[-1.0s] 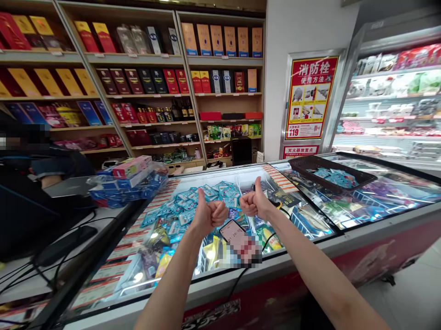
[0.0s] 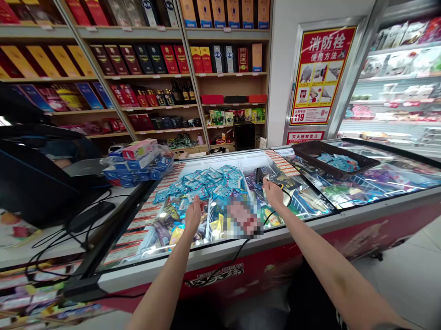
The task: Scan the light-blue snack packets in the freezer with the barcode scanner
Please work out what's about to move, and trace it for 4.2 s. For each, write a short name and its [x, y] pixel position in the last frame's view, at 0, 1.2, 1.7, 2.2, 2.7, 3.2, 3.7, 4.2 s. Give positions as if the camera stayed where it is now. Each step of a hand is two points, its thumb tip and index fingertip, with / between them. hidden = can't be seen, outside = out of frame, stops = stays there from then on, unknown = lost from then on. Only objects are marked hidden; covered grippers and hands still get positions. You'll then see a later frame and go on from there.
black barcode scanner: [260, 178] [215, 177] [215, 171] [227, 172] [234, 182] stops
light-blue snack packet: hidden hidden [232, 181] [242, 175] [247, 173] stops
right hand: [266, 181]/[264, 190] [217, 195]/[222, 184] [232, 183]/[239, 178] [241, 180]/[246, 174] [248, 175]/[249, 175] stops

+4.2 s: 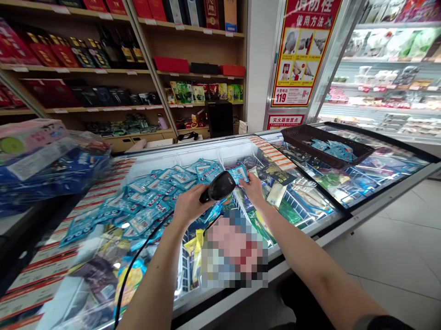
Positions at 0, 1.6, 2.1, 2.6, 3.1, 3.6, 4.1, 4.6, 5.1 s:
black barcode scanner: [219, 187] [219, 187] [208, 181] [202, 177] [200, 179] [199, 180] [193, 178] [199, 180] [210, 185]
light-blue snack packet: [238, 174] [239, 173] [259, 169] [260, 171] [265, 170] stops
light-blue snack packet: hidden hidden hidden hidden hidden [220, 182] [219, 189] [225, 189] [240, 176]
left hand: [213, 199]/[211, 190] [214, 199]/[212, 188] [204, 193]/[199, 182] [202, 190]/[196, 181] [198, 190]/[192, 182] [197, 191]/[191, 185] [192, 190]/[186, 184] [196, 193]/[192, 186] [205, 197]/[202, 186]
right hand: [241, 180]/[241, 178] [244, 178]/[244, 175] [261, 173]/[269, 165] [255, 177]/[259, 171] [245, 179]/[245, 171] [227, 183]/[229, 175] [225, 183]/[225, 184] [226, 184]/[228, 175] [250, 175]/[252, 174]

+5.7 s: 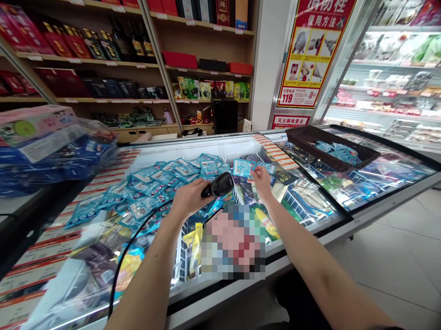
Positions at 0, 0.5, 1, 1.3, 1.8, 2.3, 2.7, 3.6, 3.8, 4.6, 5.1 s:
black barcode scanner: [220, 186] [219, 185] [216, 182] [212, 179] [210, 177] [204, 175] [198, 176] [199, 179] [201, 180] [216, 188] [216, 188]
light-blue snack packet: [243, 168] [241, 170] [251, 167] [258, 167] [264, 166] stops
light-blue snack packet: hidden hidden hidden hidden hidden hidden [224, 191] [225, 191] [226, 191] [238, 172] [240, 172]
left hand: [213, 195]/[211, 186] [211, 195]/[210, 185] [208, 191]/[207, 182] [205, 189]/[203, 180] [205, 188]/[201, 178] [199, 187]/[195, 178] [194, 188]/[189, 182] [193, 192]/[190, 183] [195, 192]/[192, 183] [207, 198]/[207, 188] [207, 198]/[208, 187]
right hand: [252, 171]/[255, 171] [251, 172]/[252, 171] [259, 170]/[264, 164] [265, 173]/[267, 167] [261, 175]/[262, 172] [254, 175]/[255, 168] [225, 190]/[225, 189] [234, 185]/[235, 183] [237, 183]/[237, 182] [248, 172]/[247, 169] [250, 172]/[248, 169]

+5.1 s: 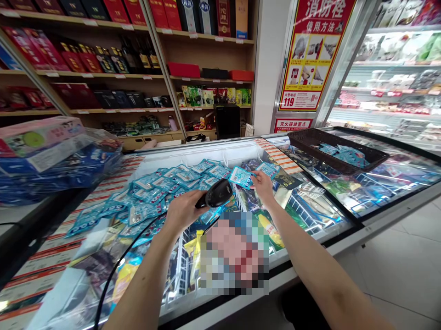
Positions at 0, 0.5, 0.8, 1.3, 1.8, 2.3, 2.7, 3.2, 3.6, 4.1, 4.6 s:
light-blue snack packet: [241, 177] [240, 178] [241, 176] [241, 177] [251, 171] [262, 172] [263, 168] stops
right hand: [251, 177]/[250, 174] [251, 177]/[249, 174] [252, 177]/[251, 174] [252, 176]/[250, 173] [262, 173]/[261, 168] [266, 178]/[269, 171] [259, 179]/[260, 174] [255, 178]/[259, 172] [252, 179]/[256, 173] [248, 181]/[248, 174] [226, 172]/[232, 171]

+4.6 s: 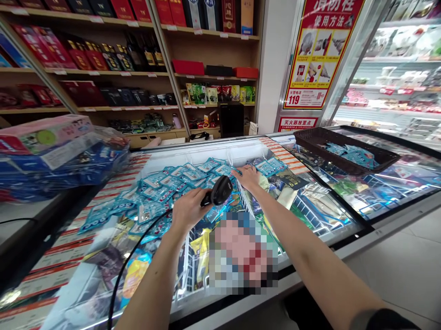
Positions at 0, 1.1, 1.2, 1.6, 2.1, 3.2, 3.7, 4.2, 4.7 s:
light-blue snack packet: [226, 171] [244, 175] [244, 174] [242, 173] [241, 176] [265, 169] [267, 168] stops
right hand: [233, 172]/[238, 170] [251, 174]/[249, 170] [252, 173]/[250, 169] [252, 172]/[251, 168] [251, 173]/[249, 169] [268, 174]/[272, 169] [260, 177]/[261, 173] [237, 197]/[230, 188] [240, 188]/[247, 181]

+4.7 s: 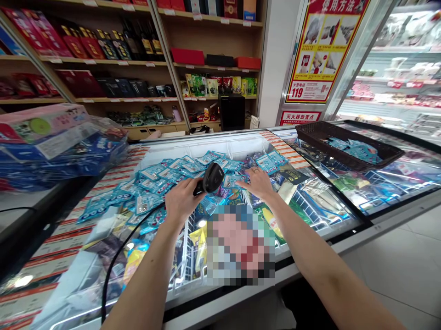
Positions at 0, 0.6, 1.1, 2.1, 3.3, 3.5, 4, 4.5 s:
black barcode scanner: [211, 179] [215, 181] [220, 186] [220, 186] [215, 181] stops
light-blue snack packet: [234, 180] [241, 169] [241, 168] [243, 167] [266, 162] [266, 162] stops
left hand: [205, 190]/[203, 181] [207, 192]/[206, 182] [211, 196]/[211, 185] [211, 195]/[211, 185] [207, 192]/[206, 182] stops
right hand: [238, 181]/[245, 175] [250, 171]/[252, 165] [251, 170]/[252, 164] [252, 169]/[254, 163] [268, 164]/[273, 161] [270, 164]/[273, 162] [251, 168]/[249, 161] [239, 176]/[239, 171]

